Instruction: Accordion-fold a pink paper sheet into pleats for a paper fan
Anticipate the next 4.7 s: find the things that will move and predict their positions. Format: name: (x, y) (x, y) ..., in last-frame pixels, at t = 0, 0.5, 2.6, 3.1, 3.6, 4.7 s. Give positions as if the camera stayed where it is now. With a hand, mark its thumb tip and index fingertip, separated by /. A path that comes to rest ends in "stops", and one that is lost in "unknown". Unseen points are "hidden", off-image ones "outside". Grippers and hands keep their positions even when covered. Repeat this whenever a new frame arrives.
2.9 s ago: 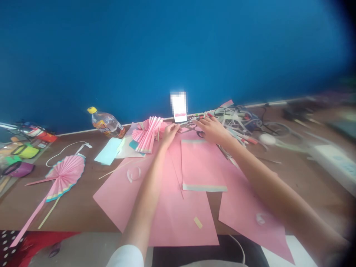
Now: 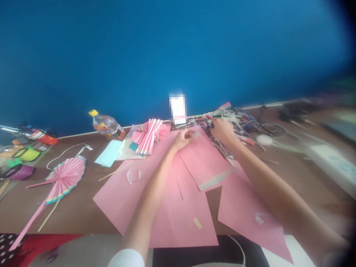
pink paper sheet with pale green edge strips: (204, 159) (205, 158) (199, 143) (199, 142) (197, 144) (195, 145)
right hand: (210, 128)/(212, 126) (211, 127)/(209, 129) (203, 123)/(205, 121) (204, 123)/(206, 123) (201, 128)/(203, 123) (200, 131)/(198, 133)

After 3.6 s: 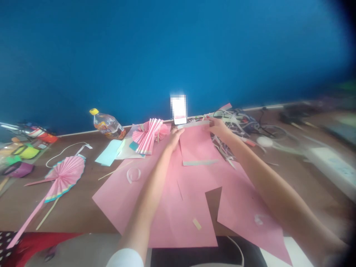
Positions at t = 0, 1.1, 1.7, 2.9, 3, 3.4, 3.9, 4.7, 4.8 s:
pink paper sheet with pale green edge strips: (197, 144) (195, 145) (195, 146) (199, 157) (199, 157) (197, 150) (195, 130) (197, 125) (197, 129)
left hand: (184, 129)/(186, 127) (187, 135)/(190, 133) (190, 134)/(192, 135) (188, 137)/(190, 138) (188, 137)/(190, 137) (187, 130)/(189, 131) (184, 115)/(187, 110) (190, 133)/(196, 130) (188, 137)/(195, 133)
right hand: (202, 129)/(203, 124) (201, 131)/(198, 133) (200, 131)/(197, 133) (199, 135)/(196, 135) (198, 135)/(195, 136) (199, 129)/(196, 131) (207, 118)/(200, 113) (208, 129)/(202, 128) (207, 131)/(203, 132)

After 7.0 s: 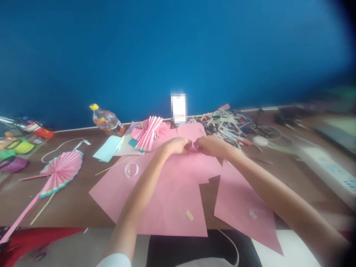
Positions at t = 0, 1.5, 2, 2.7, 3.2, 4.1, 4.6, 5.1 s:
left hand: (186, 152)/(188, 151) (186, 157)/(181, 153) (197, 154)/(187, 153) (182, 158)/(178, 150) (184, 158)/(179, 150) (193, 145)/(192, 148) (183, 134)/(186, 138) (175, 133)/(178, 128)
right hand: (202, 148)/(201, 150) (202, 153)/(206, 150) (205, 153)/(208, 149) (213, 152)/(214, 147) (206, 152)/(206, 151) (202, 143)/(202, 144) (206, 144)/(204, 147) (211, 128)/(207, 131)

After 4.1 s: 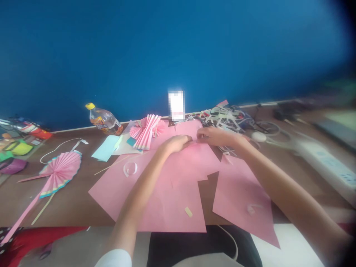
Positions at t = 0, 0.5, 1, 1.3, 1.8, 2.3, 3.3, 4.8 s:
pink paper sheet with pale green edge strips: (190, 133) (189, 138) (193, 134) (202, 112) (199, 127) (193, 153) (193, 158) (190, 160)
left hand: (192, 143)/(191, 145) (181, 132)/(185, 136) (173, 130)/(176, 126) (175, 123)/(177, 122) (182, 136)/(181, 141) (184, 131)/(184, 130) (185, 137)/(189, 139) (186, 140)/(186, 141)
right hand: (200, 140)/(201, 141) (204, 141)/(202, 144) (209, 125)/(204, 128) (222, 104)/(219, 105) (217, 111)/(214, 113) (202, 131)/(196, 134) (194, 137)/(192, 137) (196, 138)/(193, 140)

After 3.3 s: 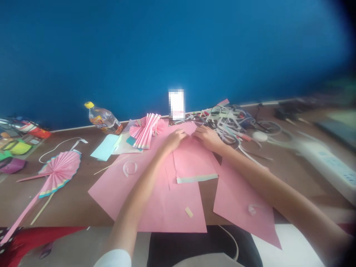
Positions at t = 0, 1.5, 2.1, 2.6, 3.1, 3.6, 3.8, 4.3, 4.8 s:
pink paper sheet with pale green edge strips: (193, 158) (190, 159) (192, 158) (193, 158) (193, 159) (193, 159) (193, 159) (188, 158) (186, 155)
left hand: (185, 136)/(189, 139) (186, 139)/(186, 140) (183, 138)/(186, 140) (183, 141)/(186, 141) (189, 139)/(183, 140) (181, 141)/(175, 140) (178, 142)/(175, 139) (173, 141)/(175, 139) (182, 136)/(184, 137)
right hand: (195, 136)/(192, 137) (196, 138)/(193, 139) (198, 137)/(195, 139) (197, 138)/(195, 141) (198, 140)/(191, 140) (202, 140)/(200, 143) (201, 139)/(198, 142) (197, 137)/(194, 136) (199, 135)/(196, 137)

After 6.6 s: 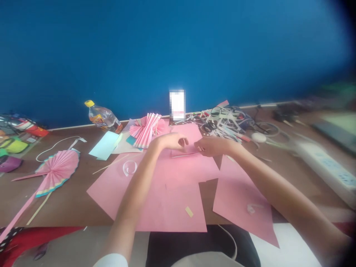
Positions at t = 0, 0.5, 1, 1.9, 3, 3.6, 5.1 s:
pink paper sheet with pale green edge strips: (186, 140) (190, 140) (191, 139) (190, 139) (189, 138) (189, 135) (193, 155)
left hand: (185, 152)/(186, 146) (186, 153)/(186, 153) (181, 152)/(184, 152) (178, 153)/(178, 149) (191, 154)/(191, 153) (191, 143)/(192, 145) (189, 139)/(191, 141)
right hand: (204, 151)/(202, 153) (205, 153)/(203, 154) (204, 151)/(205, 152) (205, 152)/(209, 147) (203, 155)/(202, 153) (203, 140)/(203, 143) (196, 138)/(193, 139)

